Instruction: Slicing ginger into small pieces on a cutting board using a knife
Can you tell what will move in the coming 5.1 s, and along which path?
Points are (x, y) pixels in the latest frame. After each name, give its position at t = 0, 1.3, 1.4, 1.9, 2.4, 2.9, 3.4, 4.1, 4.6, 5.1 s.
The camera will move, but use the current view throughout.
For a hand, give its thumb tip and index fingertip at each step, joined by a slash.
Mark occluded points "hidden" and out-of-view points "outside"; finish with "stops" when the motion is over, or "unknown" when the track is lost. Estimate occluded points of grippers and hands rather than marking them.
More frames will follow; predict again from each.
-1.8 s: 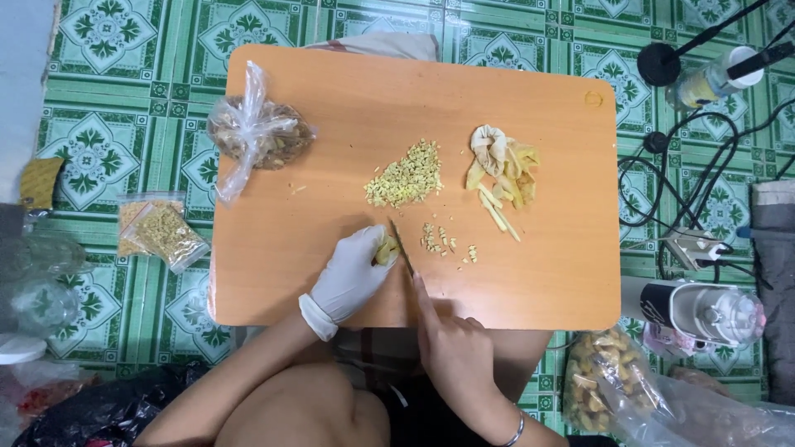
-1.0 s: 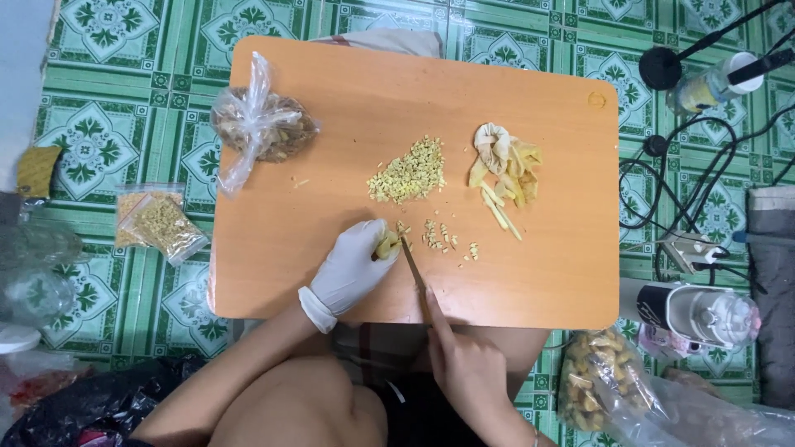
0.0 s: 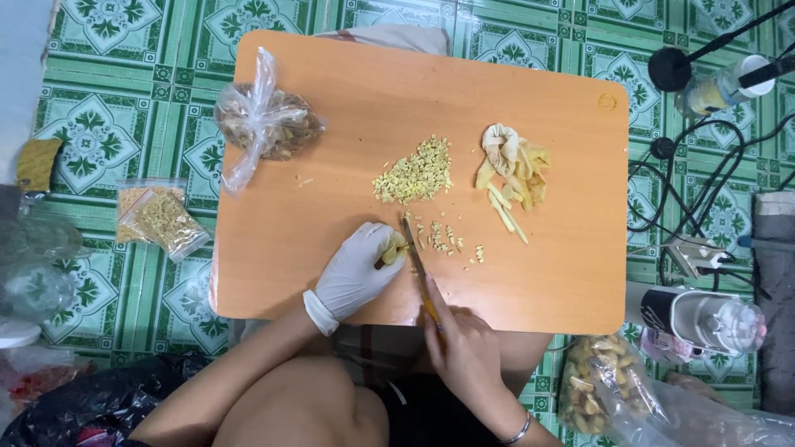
right hand: (430, 316)/(435, 273) (429, 317)/(433, 272) (431, 318)/(435, 272) (436, 317)/(435, 269) (428, 324)/(433, 279) (430, 332)/(432, 278) (429, 315)/(427, 267) (428, 304)/(418, 258) (434, 326)/(432, 277) (433, 333)/(425, 283)

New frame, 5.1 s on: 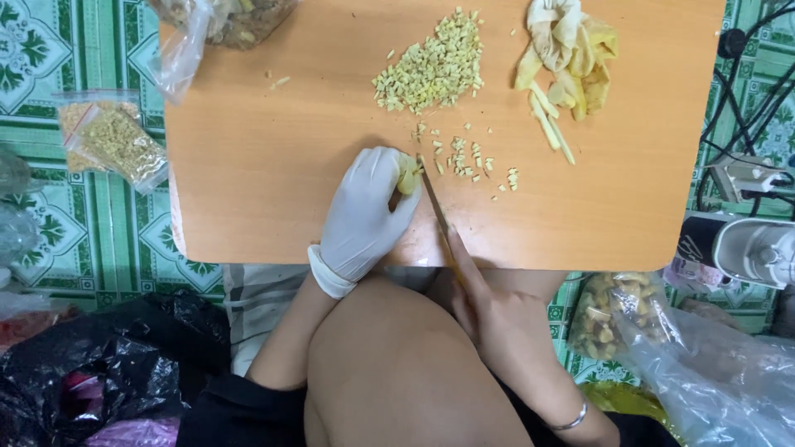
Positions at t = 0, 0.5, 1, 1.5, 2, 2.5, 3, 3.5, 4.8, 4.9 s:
knife with yellow handle: (446, 231) (438, 211) (437, 212) (436, 223) (442, 227) (434, 207) (438, 218) (444, 231) (464, 231) (454, 232)
left hand: (421, 189)/(406, 192) (421, 190)/(406, 193) (421, 192)/(407, 193) (421, 194)/(406, 194) (416, 192)/(409, 187) (417, 195)/(412, 179) (425, 192)/(406, 197) (422, 191)/(407, 194) (412, 187)/(411, 160) (410, 186)/(409, 164)
right hand: (461, 286)/(453, 226) (445, 259)/(440, 204) (441, 257)/(440, 201) (442, 270)/(441, 213) (449, 281)/(454, 218) (441, 256)/(445, 198) (445, 264)/(444, 209) (455, 279)/(451, 223) (472, 267)/(468, 222) (464, 271)/(458, 226)

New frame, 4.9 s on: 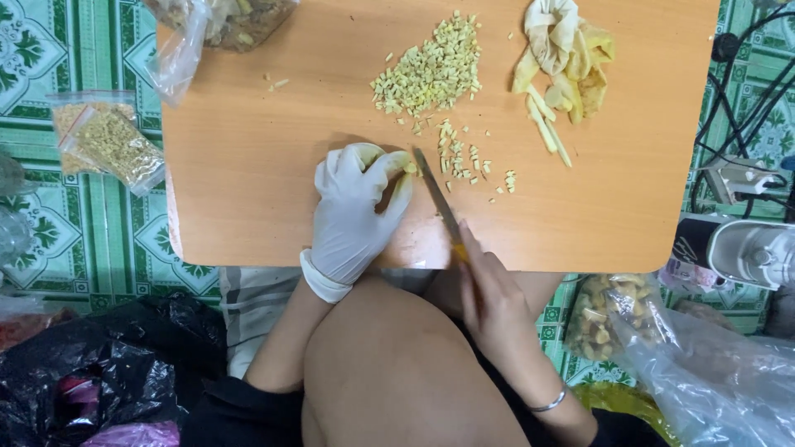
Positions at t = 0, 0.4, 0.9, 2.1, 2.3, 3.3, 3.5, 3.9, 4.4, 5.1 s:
knife with yellow handle: (453, 228) (447, 230) (451, 222) (464, 220) (469, 234) (457, 234) (505, 215) (486, 223) (472, 235) (459, 245)
short bunch of peeled ginger: (410, 168) (406, 170) (401, 166) (385, 170) (386, 173) (396, 166) (405, 161) (414, 169) (393, 163) (409, 184)
left hand: (409, 182)/(407, 160) (413, 182)/(405, 159) (395, 187)/(398, 152) (377, 194)/(381, 151) (382, 194)/(389, 162) (391, 177)/(391, 156) (399, 179)/(405, 128) (411, 181)/(413, 166) (391, 180)/(399, 153) (407, 200)/(411, 168)
right hand: (464, 268)/(457, 222) (459, 270)/(449, 224) (473, 286)/(461, 222) (484, 264)/(476, 218) (489, 277)/(482, 228) (470, 275)/(471, 226) (517, 258)/(520, 211) (507, 264)/(501, 227) (494, 275)/(485, 233) (476, 291)/(471, 245)

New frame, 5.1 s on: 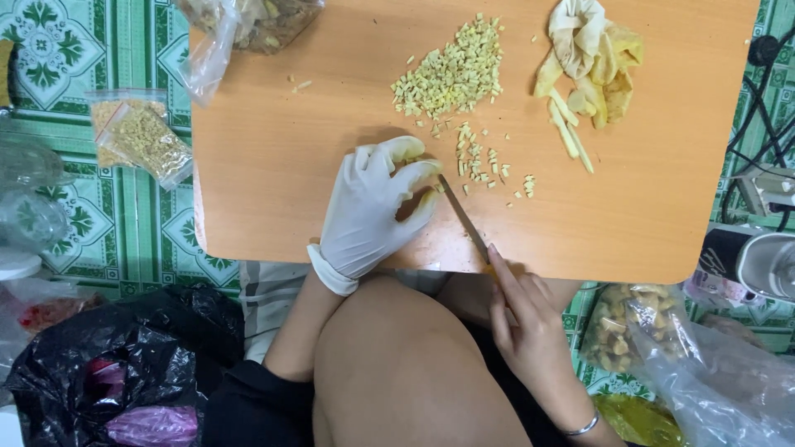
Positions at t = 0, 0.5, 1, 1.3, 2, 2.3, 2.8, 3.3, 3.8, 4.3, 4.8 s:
knife with yellow handle: (482, 247) (481, 249) (506, 242) (497, 239) (481, 242) (481, 242) (477, 244) (480, 245) (472, 244) (472, 234) (480, 247)
left hand: (432, 200)/(437, 169) (425, 201)/(444, 167) (418, 199)/(429, 165) (433, 198)/(423, 179) (428, 200)/(427, 175) (428, 202)/(426, 179) (426, 204)/(429, 168) (423, 201)/(422, 170) (424, 194)/(424, 177) (422, 191)/(422, 174) (420, 182)/(415, 169)
right hand: (498, 294)/(495, 248) (501, 302)/(491, 247) (518, 284)/(517, 235) (518, 280)/(510, 236) (497, 281)/(494, 239) (495, 283)/(493, 240) (497, 286)/(489, 241) (497, 285)/(493, 237) (495, 301)/(486, 243) (494, 287)/(487, 233) (504, 294)/(502, 244)

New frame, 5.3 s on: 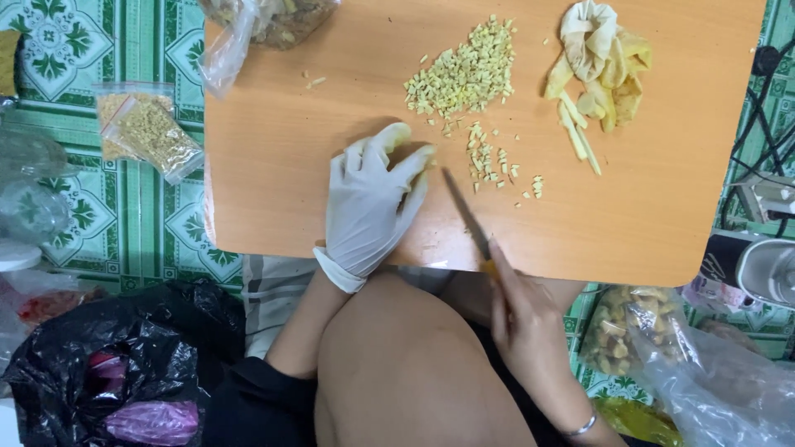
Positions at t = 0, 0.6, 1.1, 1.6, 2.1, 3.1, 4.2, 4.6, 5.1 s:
knife with yellow handle: (483, 245) (479, 231) (474, 232) (475, 232) (472, 230) (483, 219) (455, 229) (446, 213) (503, 214)
short bunch of peeled ginger: (431, 164) (433, 167) (431, 164) (431, 164) (431, 163) (418, 173) (416, 169) (416, 169) (429, 167)
left hand: (425, 177)/(430, 149) (429, 177)/(428, 155) (417, 181)/(434, 139) (416, 185)/(436, 143) (418, 186)/(433, 144) (415, 182)/(421, 160) (415, 182)/(414, 164) (417, 182)/(414, 167) (418, 182)/(424, 161)
right hand: (499, 292)/(501, 243) (493, 282)/(492, 230) (486, 277)/(485, 228) (486, 276)/(485, 227) (494, 282)/(484, 227) (496, 263)/(492, 217) (474, 283)/(470, 227) (462, 269)/(458, 211) (517, 261)/(527, 215)

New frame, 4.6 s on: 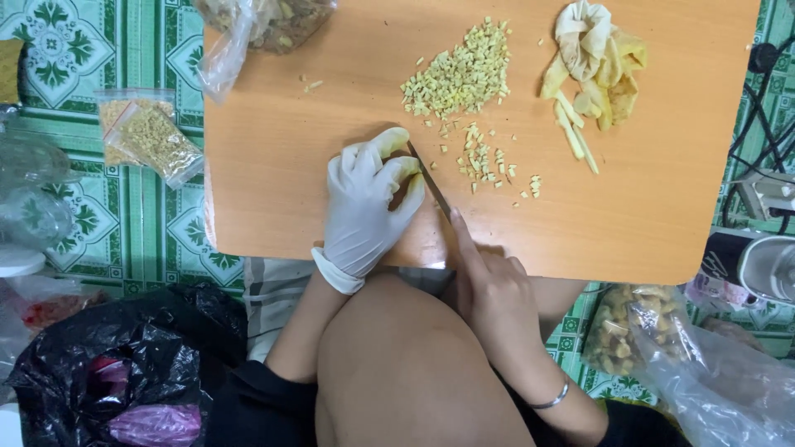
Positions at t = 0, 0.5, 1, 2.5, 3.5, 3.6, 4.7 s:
knife with yellow handle: (448, 214) (507, 214) (660, 206) (724, 248) (755, 223) (755, 220) (777, 221)
long peeled ginger strips: (575, 132) (575, 132) (575, 132) (575, 132) (575, 132) (575, 132) (563, 174)
left hand: (419, 183)/(416, 168) (420, 183)/(425, 162) (475, 285)/(477, 186) (514, 158)/(495, 82) (601, 134)/(576, 83) (606, 180)/(623, 137) (531, 194)/(532, 181)
right hand: (466, 270)/(461, 212) (521, 261)/(531, 215) (645, 245)/(665, 216) (688, 290)/(711, 254) (709, 268)/(740, 229) (708, 265)/(739, 227) (725, 269)/(756, 231)

